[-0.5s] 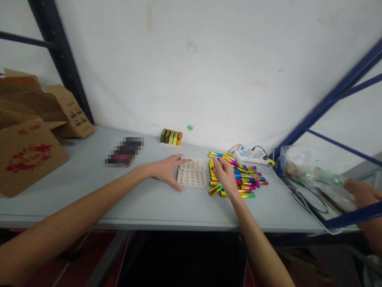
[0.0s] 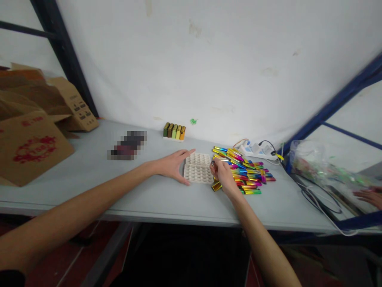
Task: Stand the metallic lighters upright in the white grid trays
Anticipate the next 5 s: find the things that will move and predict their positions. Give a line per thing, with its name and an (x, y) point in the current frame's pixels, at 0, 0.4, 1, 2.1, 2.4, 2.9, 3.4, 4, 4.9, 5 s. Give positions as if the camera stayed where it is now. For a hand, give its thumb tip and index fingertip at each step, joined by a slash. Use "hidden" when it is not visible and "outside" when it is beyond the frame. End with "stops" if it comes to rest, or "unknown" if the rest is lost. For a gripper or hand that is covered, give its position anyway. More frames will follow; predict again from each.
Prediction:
gold and black lighter: (214, 166) (215, 165) (216, 164) (198, 148) (196, 148) (194, 150) (194, 147) stops
left hand: (188, 187)/(195, 150) (190, 186)/(195, 151) (194, 187)/(195, 167) (189, 185)/(191, 167) (188, 185)/(191, 167) (190, 185)/(191, 167) (188, 182)/(190, 165) (190, 184)/(192, 165) (189, 181)/(189, 164) (189, 181)/(189, 164)
right hand: (213, 157)/(216, 171) (213, 155)/(215, 169) (217, 152)/(209, 157) (197, 144)/(201, 144) (193, 148)/(197, 145) (192, 151)/(194, 147) (215, 174)/(215, 173) (216, 191)/(213, 187) (248, 189)/(246, 187) (248, 190)/(246, 189)

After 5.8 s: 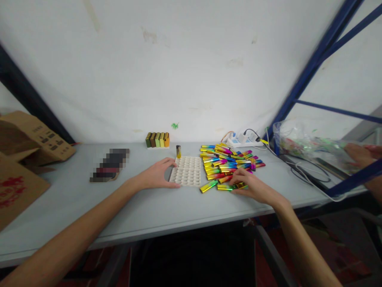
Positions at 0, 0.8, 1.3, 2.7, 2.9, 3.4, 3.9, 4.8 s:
gold and green lighter: (226, 187) (233, 173) (216, 149) (184, 151) stops
gold and magenta lighter: hidden hidden hidden hidden hidden hidden (223, 150) (194, 155)
right hand: (232, 190)/(230, 187) (235, 168)/(229, 169) (213, 150)/(218, 164) (186, 151)/(188, 153) (185, 154)/(186, 154) (208, 145)/(206, 145) (222, 153)/(223, 153) (190, 147)/(194, 156)

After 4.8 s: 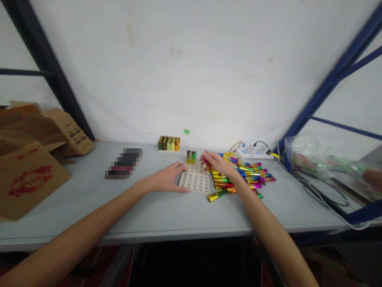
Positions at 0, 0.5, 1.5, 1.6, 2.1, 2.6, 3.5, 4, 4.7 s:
gold and magenta lighter: (207, 161) (202, 160) (201, 159) (199, 159) stops
gold and blue lighter: hidden hidden hidden hidden hidden hidden (217, 156) (219, 157) (213, 150)
right hand: (202, 153)/(204, 163) (201, 148)/(204, 164) (200, 153)/(201, 154) (201, 153)/(202, 152) (200, 156)/(200, 155) (198, 162)/(199, 161) (219, 157)/(217, 156) (218, 158)/(218, 157) (213, 146)/(212, 147)

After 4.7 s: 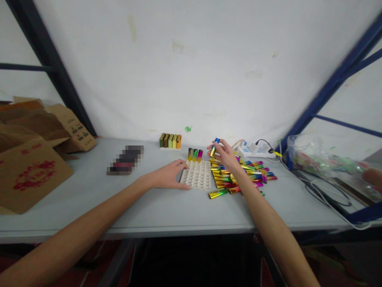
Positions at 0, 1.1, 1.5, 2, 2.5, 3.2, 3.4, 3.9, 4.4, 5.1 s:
gold and blue lighter: (214, 147) (202, 160) (202, 160) (208, 151) (206, 155) stops
gold and black lighter: hidden hidden hidden hidden hidden hidden hidden hidden (226, 155) (207, 153)
right hand: (215, 143)/(214, 145) (199, 150)/(201, 166) (200, 155)/(202, 165) (208, 145)/(202, 147) (206, 151)/(208, 150) (204, 157)/(204, 154) (216, 155)/(214, 154) (220, 164)/(221, 163) (218, 156)/(220, 155) (201, 150)/(204, 157)

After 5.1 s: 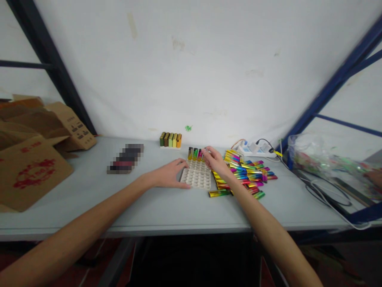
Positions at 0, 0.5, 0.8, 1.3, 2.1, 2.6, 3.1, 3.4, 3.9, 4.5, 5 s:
gold and red lighter: hidden hidden hidden hidden hidden (220, 160) (220, 144) (220, 150) (210, 155) (208, 159) (203, 158)
right hand: (202, 149)/(204, 157) (200, 157)/(206, 162) (201, 149)/(204, 157) (210, 148)/(212, 155) (210, 161)/(211, 161) (216, 162)/(217, 163) (218, 143)/(217, 143) (215, 145)/(217, 153) (202, 151)/(210, 160) (202, 158)/(207, 165) (197, 158)/(197, 159)

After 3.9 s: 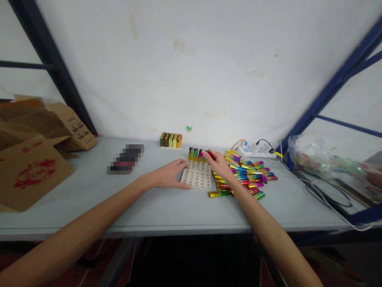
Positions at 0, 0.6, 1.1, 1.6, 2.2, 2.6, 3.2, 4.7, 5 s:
gold and red lighter: (211, 155) (208, 160) (203, 158) (198, 158) (192, 157) stops
dark-topped metallic lighter: hidden hidden hidden hidden hidden hidden (223, 155) (211, 154) (205, 158)
right hand: (202, 152)/(210, 161) (202, 158)/(207, 166) (197, 158)/(197, 159) (196, 158)/(194, 158) (191, 154)/(192, 159) (190, 156)/(195, 161) (222, 153)/(222, 154) (207, 149)/(206, 160) (201, 152)/(204, 162)

